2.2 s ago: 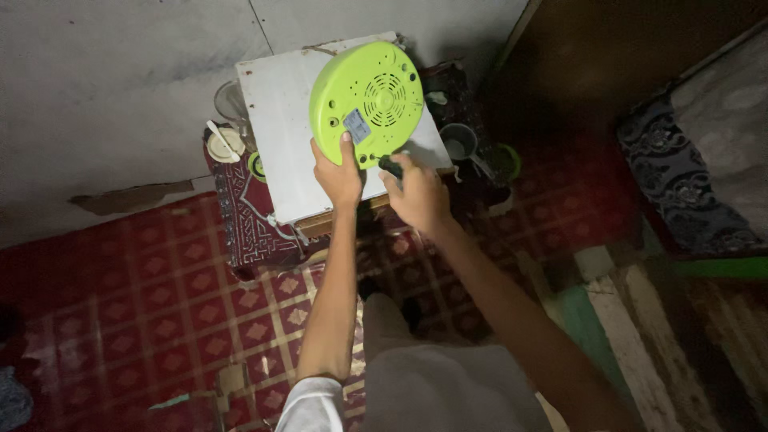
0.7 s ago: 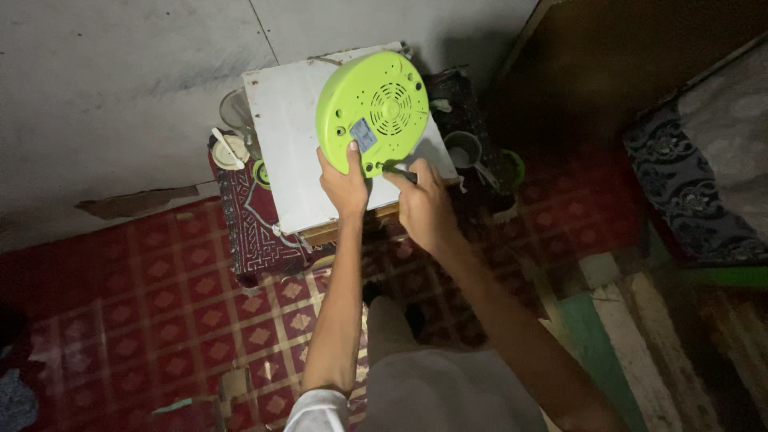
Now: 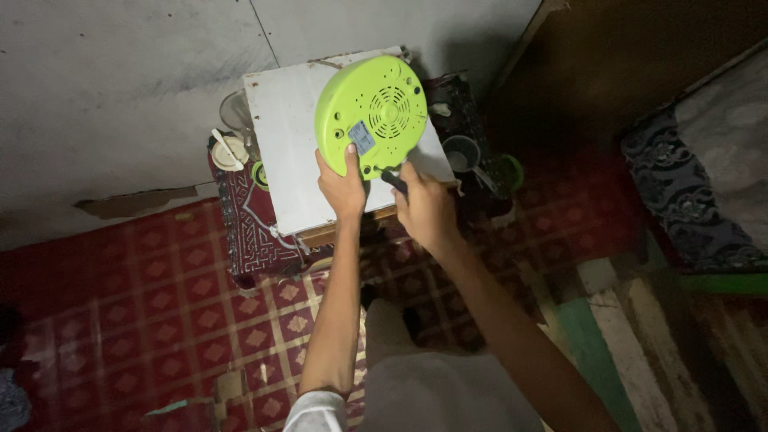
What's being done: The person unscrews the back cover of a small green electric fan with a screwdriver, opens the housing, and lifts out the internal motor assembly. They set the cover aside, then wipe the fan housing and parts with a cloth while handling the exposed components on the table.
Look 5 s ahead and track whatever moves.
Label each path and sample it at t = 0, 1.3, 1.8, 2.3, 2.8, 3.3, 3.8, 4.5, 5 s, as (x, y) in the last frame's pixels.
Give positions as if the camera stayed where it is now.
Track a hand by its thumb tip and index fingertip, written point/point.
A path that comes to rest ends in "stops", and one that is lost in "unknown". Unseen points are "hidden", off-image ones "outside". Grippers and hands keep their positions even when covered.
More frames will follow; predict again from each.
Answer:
green vented plastic cover: (378, 118) (380, 114) (381, 110) (381, 110) (376, 111) (360, 109) stops
black-handled screwdriver: (392, 179) (395, 167) (393, 161) (395, 162) (384, 165) (394, 173) (377, 170) (368, 169) (366, 169)
left hand: (350, 146)/(337, 145) (363, 150)/(342, 141) (366, 146)/(347, 139) (362, 145)/(343, 135) (349, 140)/(338, 133) (326, 138)/(332, 136) stops
right hand: (394, 189)/(402, 171) (395, 162)/(401, 181) (401, 172)/(396, 155) (397, 160)/(409, 165) (389, 175)/(393, 155) (393, 181)/(400, 169) (372, 175)/(378, 162) (362, 172)/(371, 165) (361, 173)/(372, 168)

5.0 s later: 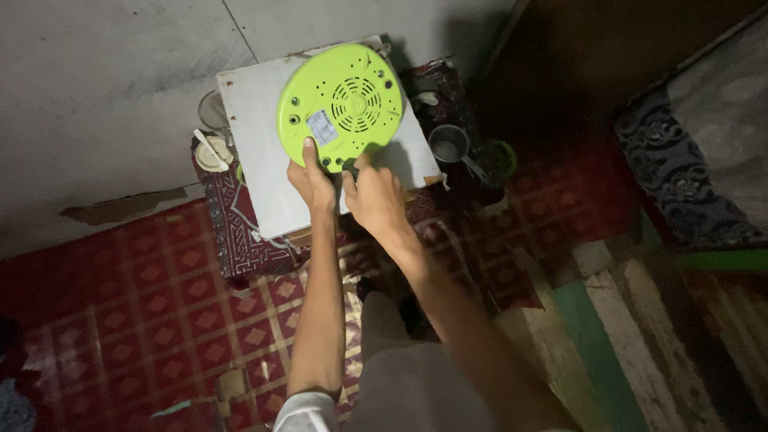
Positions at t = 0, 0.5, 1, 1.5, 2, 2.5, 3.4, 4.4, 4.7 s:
green vented plastic cover: (342, 108) (341, 107) (345, 111) (349, 110) (353, 110) (354, 109) (354, 109) (339, 111) (320, 114)
green motor housing: (334, 102) (332, 101) (335, 104) (335, 103) (337, 102) (336, 102) (336, 102) (330, 105) (317, 110)
black-handled screwdriver: (350, 168) (349, 169) (351, 169) (355, 169) (361, 168) (363, 167) (357, 164) (427, 145) (403, 153)
left hand: (306, 141)/(312, 135) (306, 140)/(315, 136) (311, 142)/(317, 137) (316, 141)/(320, 138) (319, 140)/(320, 138) (317, 139)/(324, 139) (317, 139)/(326, 141) (295, 145)/(314, 145) (278, 154)/(311, 155)
right hand: (345, 173)/(357, 167) (344, 176)/(362, 164) (352, 178)/(361, 159) (360, 180)/(365, 151) (359, 177)/(369, 158) (362, 176)/(371, 156) (355, 173)/(368, 154) (432, 157)/(433, 151) (404, 166)/(409, 152)

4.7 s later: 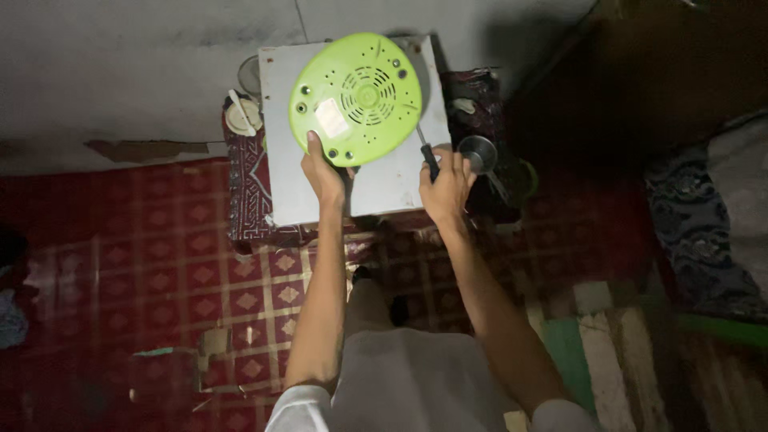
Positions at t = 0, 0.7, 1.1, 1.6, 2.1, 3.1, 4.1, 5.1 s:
green vented plastic cover: (355, 100) (379, 126) (382, 125) (375, 114) (377, 113) (408, 130) (445, 161) (426, 157)
green motor housing: (353, 95) (370, 107) (370, 102) (368, 91) (360, 85) (369, 86) stops
left hand: (306, 131)/(338, 139) (333, 151)/(343, 148) (309, 137)/(348, 140) (317, 115)/(349, 120) (324, 121)/(336, 112) (324, 106)/(327, 92) (325, 157)/(304, 135) (355, 152)/(358, 142)
right hand: (426, 168)/(434, 155) (398, 120)/(433, 81) (378, 101)/(446, 81) (387, 75)/(426, 65) (389, 61)/(424, 59) (474, 80)/(459, 87) (509, 114)/(491, 118) (490, 99)/(469, 107)

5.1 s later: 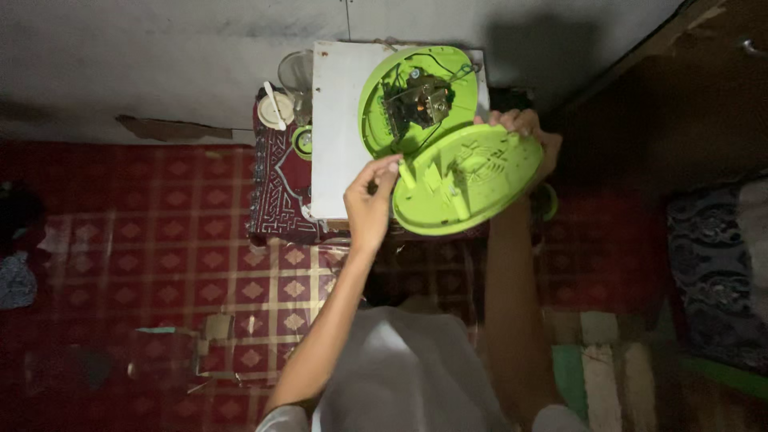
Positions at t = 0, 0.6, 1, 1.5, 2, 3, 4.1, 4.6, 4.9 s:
green vented plastic cover: (467, 180) (467, 180) (464, 172) (469, 175) (464, 175) (358, 220) (362, 429) (403, 404) (368, 384)
left hand: (396, 168)/(399, 158) (393, 171)/(394, 162) (397, 177)/(395, 159) (468, 231)/(454, 172) (463, 236)/(439, 181) (323, 253)/(299, 225) outside/(339, 430) (392, 417)/(377, 405) (357, 385)/(345, 373)
right hand: (542, 131)/(520, 136) (531, 129)/(516, 136) (531, 119)/(516, 128) (532, 124)/(517, 134) (522, 122)/(510, 134) (523, 202)/(503, 196) (422, 382)/(420, 379) (433, 381)/(434, 372) (401, 355)/(398, 350)

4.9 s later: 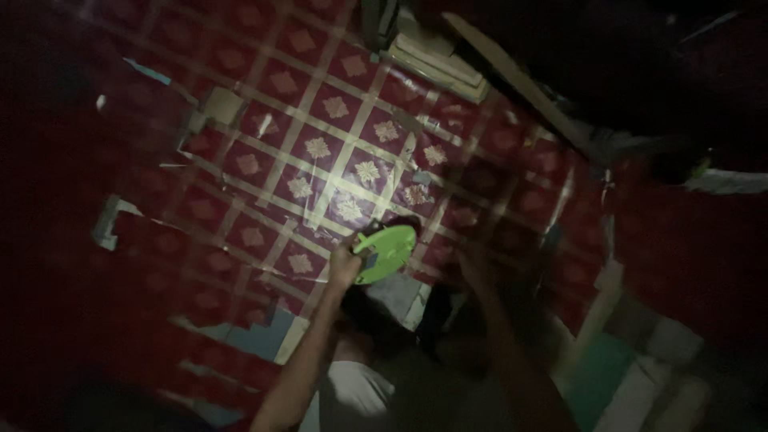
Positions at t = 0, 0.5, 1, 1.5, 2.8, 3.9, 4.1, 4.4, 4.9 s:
green vented plastic cover: (384, 253) (384, 224) stops
left hand: (375, 244)/(364, 224) (380, 204)/(376, 195) (374, 201)/(371, 196) (377, 197)/(376, 186) (364, 173)/(371, 165) (370, 175)/(375, 168) (355, 164)/(378, 163) (322, 158)/(340, 150) (272, 150)/(266, 154)
right hand: (450, 237)/(445, 232) (422, 188)/(427, 180) (421, 175)/(430, 174) (425, 172)/(431, 173) (415, 170)/(420, 162) (400, 174)/(410, 173) (365, 181)/(369, 176) (362, 181)/(366, 171) (343, 179)/(342, 174)

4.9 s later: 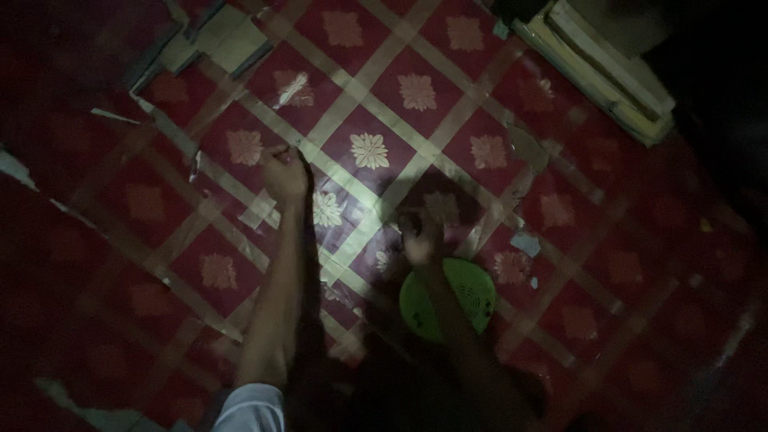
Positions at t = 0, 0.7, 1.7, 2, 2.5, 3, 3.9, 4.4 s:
green vented plastic cover: (448, 300) (448, 300) (448, 300) (448, 300) (448, 300) (448, 300) (482, 299) outside
handful of small screws: hidden hidden hidden hidden (497, 292) (436, 271) (406, 271) (518, 229)
left hand: (294, 133)/(280, 137) (363, 167)/(354, 171) (529, 283)/(566, 298) (520, 269)/(565, 289) (496, 254)/(537, 264) (432, 237)/(463, 238) (408, 227)/(439, 221) (524, 148)/(574, 148)
right hand: (399, 211)/(399, 203) (447, 252)/(444, 247) (617, 351)/(616, 352) (611, 348)/(606, 349) (513, 298)/(520, 293) (488, 291)/(494, 283) (518, 284)/(535, 274) (746, 305)/outside

